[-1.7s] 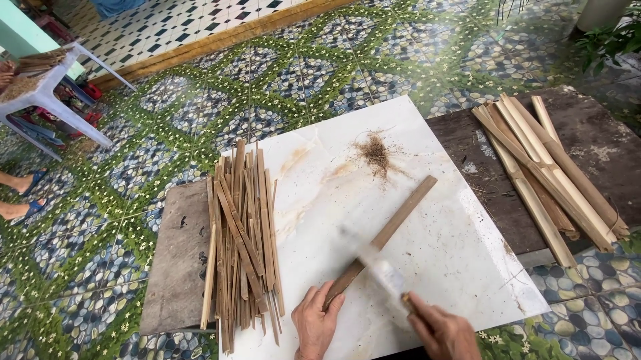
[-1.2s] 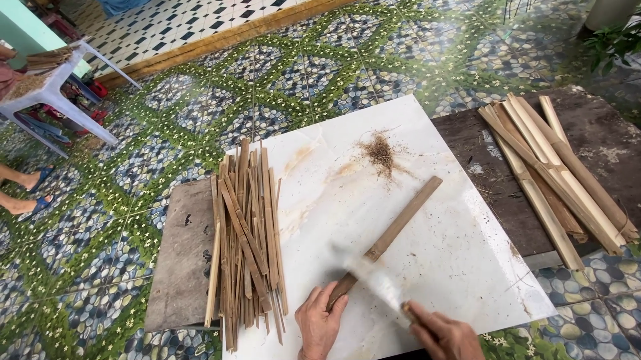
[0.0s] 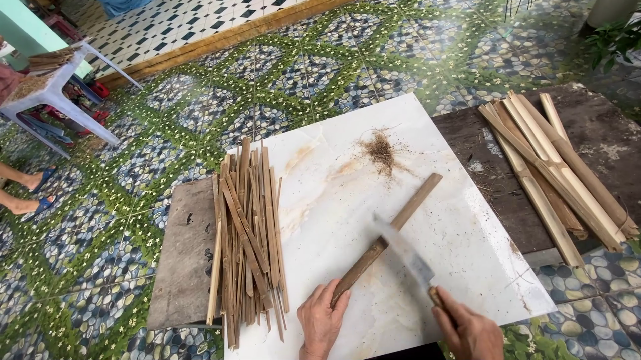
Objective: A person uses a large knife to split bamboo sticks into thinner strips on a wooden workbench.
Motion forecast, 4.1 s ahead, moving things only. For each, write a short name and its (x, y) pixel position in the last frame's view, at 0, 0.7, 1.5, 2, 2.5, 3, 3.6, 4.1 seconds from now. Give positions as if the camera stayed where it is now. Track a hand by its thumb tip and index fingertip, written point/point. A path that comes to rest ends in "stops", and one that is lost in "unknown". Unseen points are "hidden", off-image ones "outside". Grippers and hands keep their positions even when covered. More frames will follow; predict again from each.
large knife with wooden handle: (415, 263) (396, 273) (391, 270) (375, 291) (390, 274) (398, 266) (389, 270) (389, 273)
right hand: (437, 314)/(436, 293) (421, 321)/(420, 296) (417, 319)/(417, 295) (408, 330)/(406, 304) (416, 325)/(413, 299) (425, 313)/(424, 290) (418, 315)/(415, 290) (417, 322)/(418, 296)

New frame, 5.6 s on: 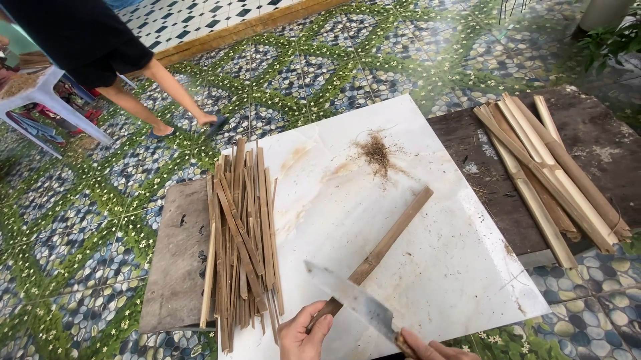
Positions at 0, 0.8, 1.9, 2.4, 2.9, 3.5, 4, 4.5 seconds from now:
large knife with wooden handle: hidden (381, 289) (380, 283) (367, 302) (381, 284) (354, 315) (384, 283) hidden

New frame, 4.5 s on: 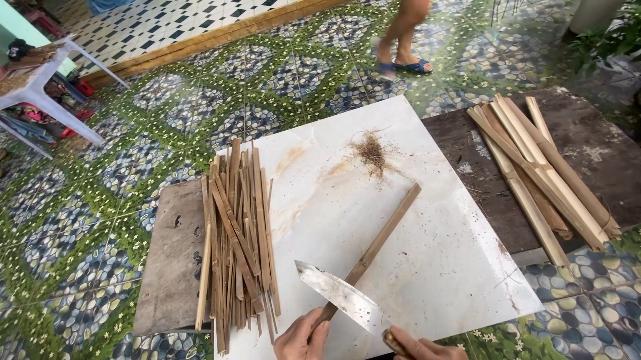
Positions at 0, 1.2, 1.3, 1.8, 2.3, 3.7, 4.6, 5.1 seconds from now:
large knife with wooden handle: hidden (398, 256) (384, 264) (390, 257) (393, 253) (379, 279) (398, 259) (396, 227)
brown bamboo strip: (368, 258) (374, 240) (374, 240) (379, 239) (379, 238) (378, 242) (379, 242) (401, 260)
left hand: (324, 322)/(319, 309) (328, 293)/(333, 291) (327, 291)/(334, 287) (328, 287)/(335, 286) (328, 287)/(335, 289) (327, 286)/(335, 291) (326, 285)/(334, 288) (317, 283)/(318, 289)

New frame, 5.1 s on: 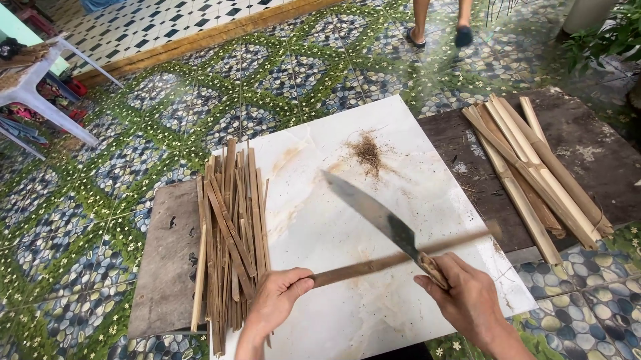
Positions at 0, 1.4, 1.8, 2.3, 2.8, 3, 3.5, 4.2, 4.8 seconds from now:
large knife with wooden handle: (391, 226) (429, 222) (432, 220) (465, 203) (404, 217) (377, 234) (365, 261) (369, 271) (341, 294)
brown bamboo strip: (396, 258) (405, 274) (405, 270) (417, 248) (353, 281) (323, 293) (312, 289) stops
left hand: (312, 282)/(313, 288) (315, 312)/(277, 332) (377, 257)/(344, 245) (375, 272)/(378, 241) (332, 317)/(342, 299) (298, 307)/(316, 303) (294, 297)/(306, 296) stops
right hand: (417, 280)/(430, 275) (403, 287)/(415, 281) (404, 282)/(415, 276) (414, 240)/(426, 237) (369, 261)/(375, 258) (371, 287)/(371, 281) (391, 312)/(382, 284) (396, 315)/(391, 290) (384, 336)/(377, 309)

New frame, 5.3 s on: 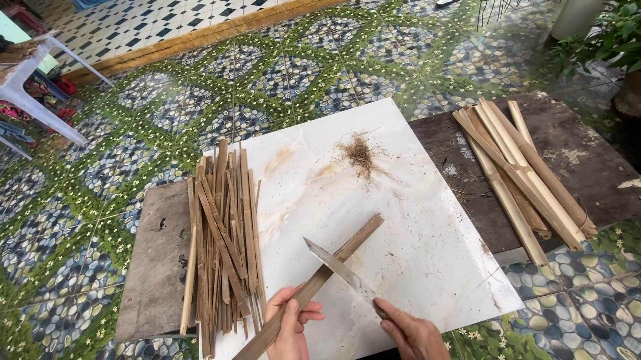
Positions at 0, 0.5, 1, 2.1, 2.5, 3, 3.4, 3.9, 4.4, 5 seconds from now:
large knife with wooden handle: (354, 281) (340, 290) (346, 293) (357, 290) (367, 280) (370, 281) (364, 285) (348, 302) (372, 278) (349, 300)
left hand: (290, 303)/(292, 290) (285, 307)/(295, 299) (285, 305)/(295, 297) (286, 305)/(293, 301) (289, 304)/(296, 302) (289, 304)/(296, 301) (290, 301)/(298, 304) (292, 302)/(298, 302) (287, 299)/(293, 300) (284, 298)/(292, 301)
right hand: (383, 328)/(377, 302) (376, 342)/(374, 307) (380, 331)/(376, 320) (385, 333)/(383, 316) (392, 327)/(390, 312) (393, 327)/(391, 313) (390, 332)/(387, 318) (385, 339)/(380, 327) (394, 327)/(392, 315) (383, 341)/(378, 332)

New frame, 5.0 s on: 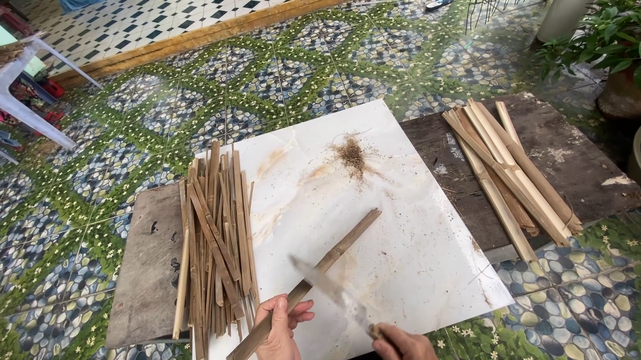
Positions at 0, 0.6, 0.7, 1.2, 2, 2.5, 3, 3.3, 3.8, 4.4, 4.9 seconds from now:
large knife with wooden handle: (344, 300) (345, 299) (371, 273) (366, 270) (354, 276) (343, 286) (368, 258) (361, 266) (372, 256) (378, 254) (365, 265)
brown bamboo strip: (304, 286) (306, 283) (306, 284) (312, 285) (318, 285) stops
left hand: (279, 300)/(287, 302) (267, 311)/(276, 309) (269, 311)/(277, 309) (276, 311)/(284, 308) (286, 314)/(292, 307) (291, 315)/(297, 308) (292, 315)/(300, 309) (295, 316)/(305, 309) (299, 322)/(306, 312) (299, 322)/(306, 314) (289, 312)/(294, 308)
right hand: (378, 340)/(372, 331) (378, 336)/(376, 322) (391, 318)/(389, 308) (387, 314)/(383, 305) (381, 316)/(378, 305) (377, 321)/(372, 311) (387, 303)/(386, 291) (388, 308)/(384, 295) (396, 300)/(393, 288) (398, 296)/(398, 283) (390, 308)/(385, 297)

